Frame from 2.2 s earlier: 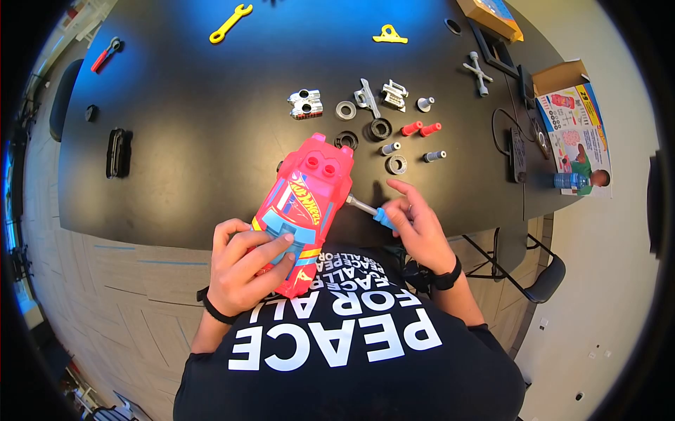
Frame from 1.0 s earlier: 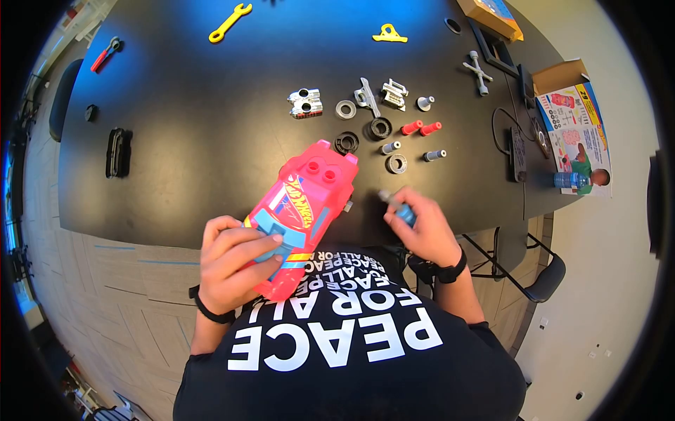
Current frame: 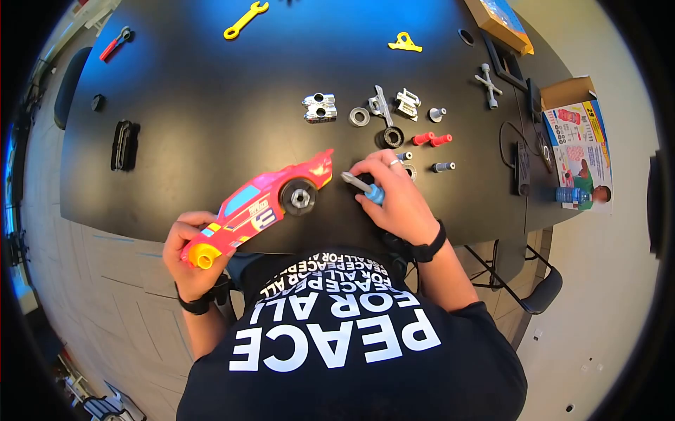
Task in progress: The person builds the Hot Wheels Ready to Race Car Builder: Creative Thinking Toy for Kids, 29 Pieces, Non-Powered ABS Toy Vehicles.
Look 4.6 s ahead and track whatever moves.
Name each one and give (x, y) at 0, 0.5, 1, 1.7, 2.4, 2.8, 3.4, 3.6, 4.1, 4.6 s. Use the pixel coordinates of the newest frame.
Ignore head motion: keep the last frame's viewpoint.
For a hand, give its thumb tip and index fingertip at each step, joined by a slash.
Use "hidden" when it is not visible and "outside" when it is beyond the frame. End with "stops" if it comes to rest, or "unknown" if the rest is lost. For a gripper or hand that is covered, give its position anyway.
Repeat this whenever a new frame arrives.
red Hot Wheels toy car: (258, 210) (317, 176) (309, 180) (297, 189) (311, 194) (319, 193) (318, 194) (314, 197) (295, 196) (310, 189)
blue-handled toy screwdriver: (369, 189) (368, 239) (426, 212) (431, 201) (343, 255) (330, 265) (342, 263) (351, 237) (407, 193) (408, 266)
black toy tire: (364, 181) (315, 234) (279, 235) (262, 244) (293, 247) (296, 252) (299, 254) (301, 251) (265, 253) (304, 250)
gray wheel rim ring: (409, 173) (409, 173) (409, 173) (405, 189) (306, 249) (298, 254) (300, 258) (304, 250) (266, 253) (306, 251)
gray toy bolt: (404, 157) (404, 157) (404, 157) (404, 157) (404, 157) (404, 157) (404, 157) (404, 157) (404, 157) (348, 261)
left hand: (233, 245)/(204, 235) (302, 219)/(269, 212) (309, 228)/(264, 216) (299, 265)/(245, 223) (325, 259)/(271, 227) (324, 248)/(275, 227) (325, 258)/(276, 233) (326, 258)/(274, 235) (298, 256)/(242, 243) (325, 250)/(273, 242)
right hand: (363, 194)/(352, 167) (320, 255)/(313, 204) (386, 197)/(393, 190) (401, 199)/(406, 172) (315, 264)/(293, 226) (312, 265)/(285, 242) (323, 260)/(291, 252) (330, 253)/(311, 225) (394, 193)/(397, 163) (379, 291)/(356, 280)

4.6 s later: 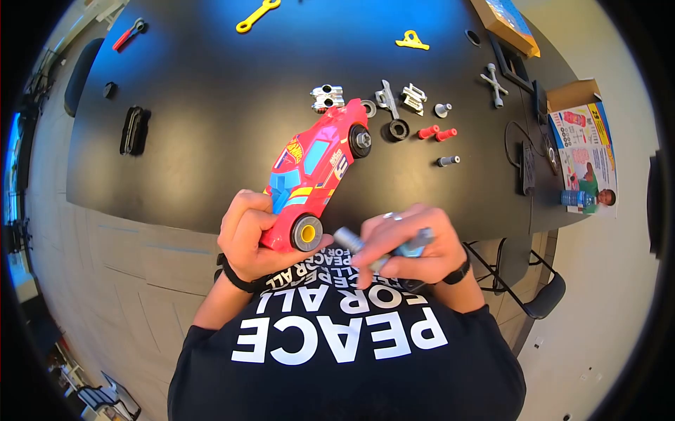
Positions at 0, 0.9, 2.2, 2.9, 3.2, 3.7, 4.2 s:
red Hot Wheels toy car: (314, 172) (297, 159) (303, 161) (305, 163) (305, 163) stops
blue-handled toy screwdriver: (409, 246) (395, 218) (377, 226) (376, 227) (375, 231) (366, 237) (358, 237)
gray toy bolt: (349, 240) (339, 220) (341, 223) (342, 226) (341, 226) (338, 227) (331, 231)
left hand: (327, 234)/(275, 222) (324, 230)/(301, 225) (322, 232)/(306, 227) (324, 235)/(308, 230) (325, 236)/(308, 231) (326, 237)/(306, 230) (320, 242)/(299, 233)
right hand: (379, 272)/(356, 259) (398, 230)/(392, 198) (379, 233)/(384, 210) (378, 222)/(376, 193) (375, 232)/(369, 202) (364, 235)/(353, 234) (356, 244)/(354, 240)

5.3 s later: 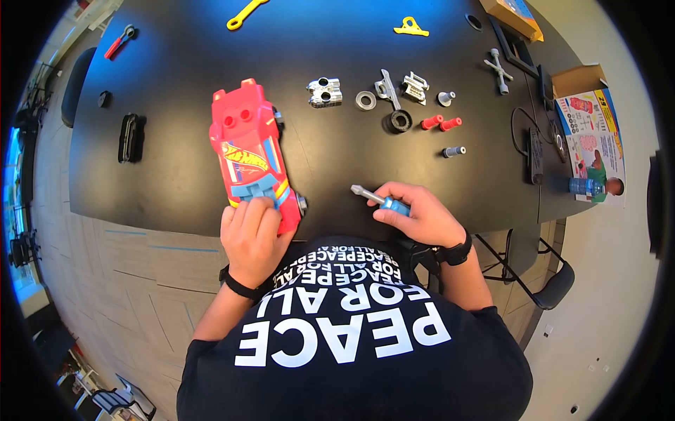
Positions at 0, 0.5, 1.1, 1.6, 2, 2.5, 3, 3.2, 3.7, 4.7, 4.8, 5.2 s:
red Hot Wheels toy car: (251, 158) (285, 146) (290, 169) (306, 187) (310, 178) (305, 188) (284, 182) (285, 181) (283, 181) (279, 183) (279, 180) (278, 171)
blue-handled toy screwdriver: (384, 201) (403, 189) (398, 138) (422, 195) (407, 190) (432, 147) (368, 110) (389, 119) (432, 147) (381, 177) (381, 175) (378, 162)
black toy tire: (400, 121) (400, 121) (397, 149) (394, 181) (381, 173) (369, 189) (351, 174) (350, 168) (349, 170) (345, 174) (344, 167) (341, 155)
gray wheel rim ring: (366, 100) (366, 100) (366, 100) (366, 100) (366, 100) (366, 100) (360, 107) (375, 111) (392, 162) (349, 175) (347, 168) (343, 155)
gray toy bolt: (303, 203) (351, 132) (339, 123) hidden hidden hidden hidden hidden hidden hidden hidden hidden
left hand: (295, 219)/(276, 218) (311, 235)/(317, 205) (261, 219)/(241, 167) (267, 237)/(252, 180) (261, 230)/(258, 179) (238, 230)/(245, 182) (211, 221)/(232, 176) (205, 211)/(231, 175) unknown
right hand: (376, 214)/(376, 204) (391, 198)/(391, 189) (390, 141)/(393, 108) (385, 193)/(395, 163) (372, 190)/(378, 154) (403, 139)/(407, 115) (360, 115)/(361, 100) (380, 121)/(375, 109) (394, 156)/(394, 144) (352, 191)/(343, 157) (349, 186)/(341, 148) (349, 169)/(341, 144)

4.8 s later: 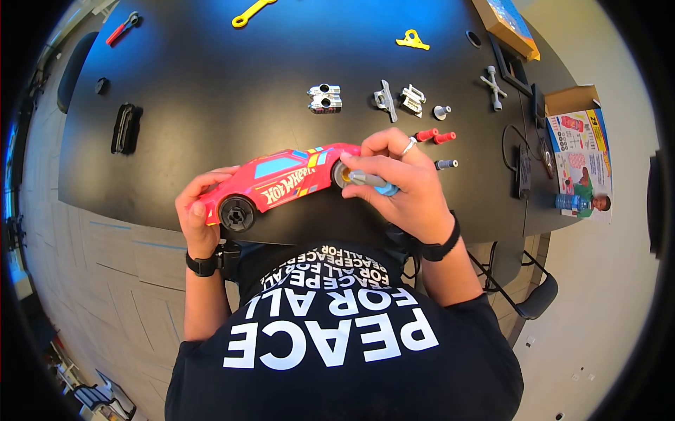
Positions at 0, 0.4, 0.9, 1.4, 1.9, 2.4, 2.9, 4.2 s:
red Hot Wheels toy car: (277, 182) (276, 173) (272, 166) (280, 174) (284, 175) (278, 170) (300, 186) (317, 191)
blue-handled toy screwdriver: (380, 183) (377, 171) (374, 156) (434, 203) (440, 191) (402, 173) (403, 210) (401, 206)
black toy tire: (344, 174) (341, 161) (339, 153) (340, 166) (347, 167) (345, 154) (364, 172) hidden
gray wheel rim ring: (347, 175) (344, 162) (341, 153) (342, 166) (348, 167) (346, 154) (367, 172) hidden
gray toy bolt: (446, 164) (446, 164) (446, 164) (446, 164) (387, 173) (352, 156) (371, 176) (380, 183)
left hand: (199, 204)/(228, 173) (198, 199)/(225, 169) (192, 188)/(224, 166) (192, 191)/(225, 166) (198, 193)/(228, 168) (214, 211)/(223, 169) (276, 242)/(247, 199) (296, 248)/(274, 211)
right hand: (348, 192)/(343, 155) (347, 175)/(343, 150) (335, 174)/(349, 136) (421, 200)/(434, 173) (401, 187)/(388, 168) (386, 185)/(393, 156) (405, 222)/(405, 190) (398, 210)/(411, 187)

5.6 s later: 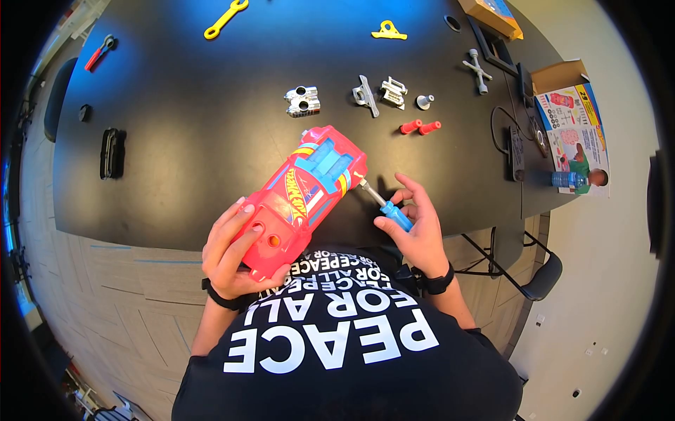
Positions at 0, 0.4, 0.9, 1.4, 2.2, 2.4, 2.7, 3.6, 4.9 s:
red Hot Wheels toy car: hidden (302, 201) (303, 201) (323, 196) (340, 199) stops
blue-handled toy screwdriver: (386, 206) (384, 207) (421, 204) (398, 196) (450, 208) (454, 203) (443, 146) (449, 155) (322, 185)
gray toy bolt: hidden (305, 133) (314, 135) (379, 151) (394, 146) (394, 146) hidden hidden hidden
gray toy bolt: hidden (363, 183) (363, 191) (375, 200) (394, 215) (394, 215) hidden hidden hidden
chrome engine block with two holes: (302, 101) (302, 101) (302, 101) (302, 101) (302, 104) (306, 147) (308, 182) (304, 203) (304, 203)
red toy bolt: (410, 127) (410, 127) (410, 127) (410, 127) (410, 127) (410, 127) (410, 127) (395, 141) hidden
right hand: (390, 203)/(395, 177) (381, 210)/(386, 186) (404, 202)/(407, 193) (371, 203)/(377, 171) (436, 202)/(438, 188) (437, 191)/(440, 174) (424, 139)/(430, 122) (404, 149)/(413, 138) (321, 189)/(301, 152)

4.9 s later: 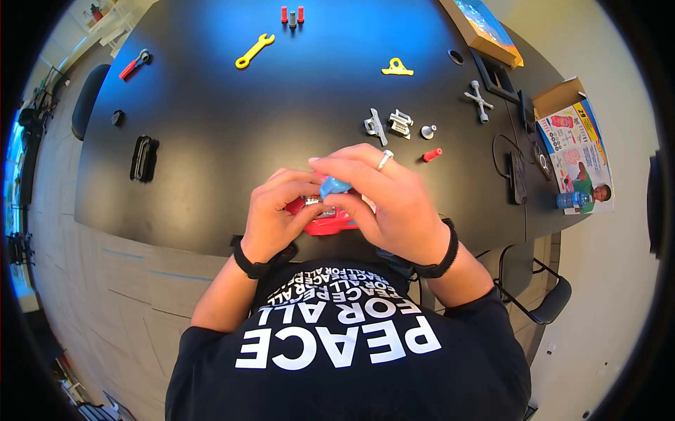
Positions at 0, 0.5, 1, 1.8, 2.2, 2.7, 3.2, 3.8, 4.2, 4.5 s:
blue-handled toy screwdriver: (333, 188) (331, 186) (315, 187) (298, 191) (336, 186) (444, 161) (363, 212) (377, 212) (338, 210) (328, 196)
red toy bolt: (432, 155) (432, 155) (432, 155) (432, 155) (432, 155) (430, 158) (321, 208) (318, 220) hidden hidden
left hand: (322, 202)/(321, 183) (317, 195)/(318, 181) (310, 199)/(322, 178) (312, 203)/(318, 192) (318, 203)/(330, 183) (321, 205)/(333, 181) (311, 214)/(306, 187) (319, 226)/(329, 196) (322, 223)/(314, 207) (318, 217)/(321, 207)
right hand: (332, 193)/(318, 160) (329, 192)/(319, 162) (310, 195)/(310, 160) (308, 207)/(306, 173) (322, 196)/(320, 168) (431, 158)/(438, 145) (332, 219)/(332, 191) (395, 233)/(386, 195) (312, 223)/(315, 189) (315, 226)/(293, 205)

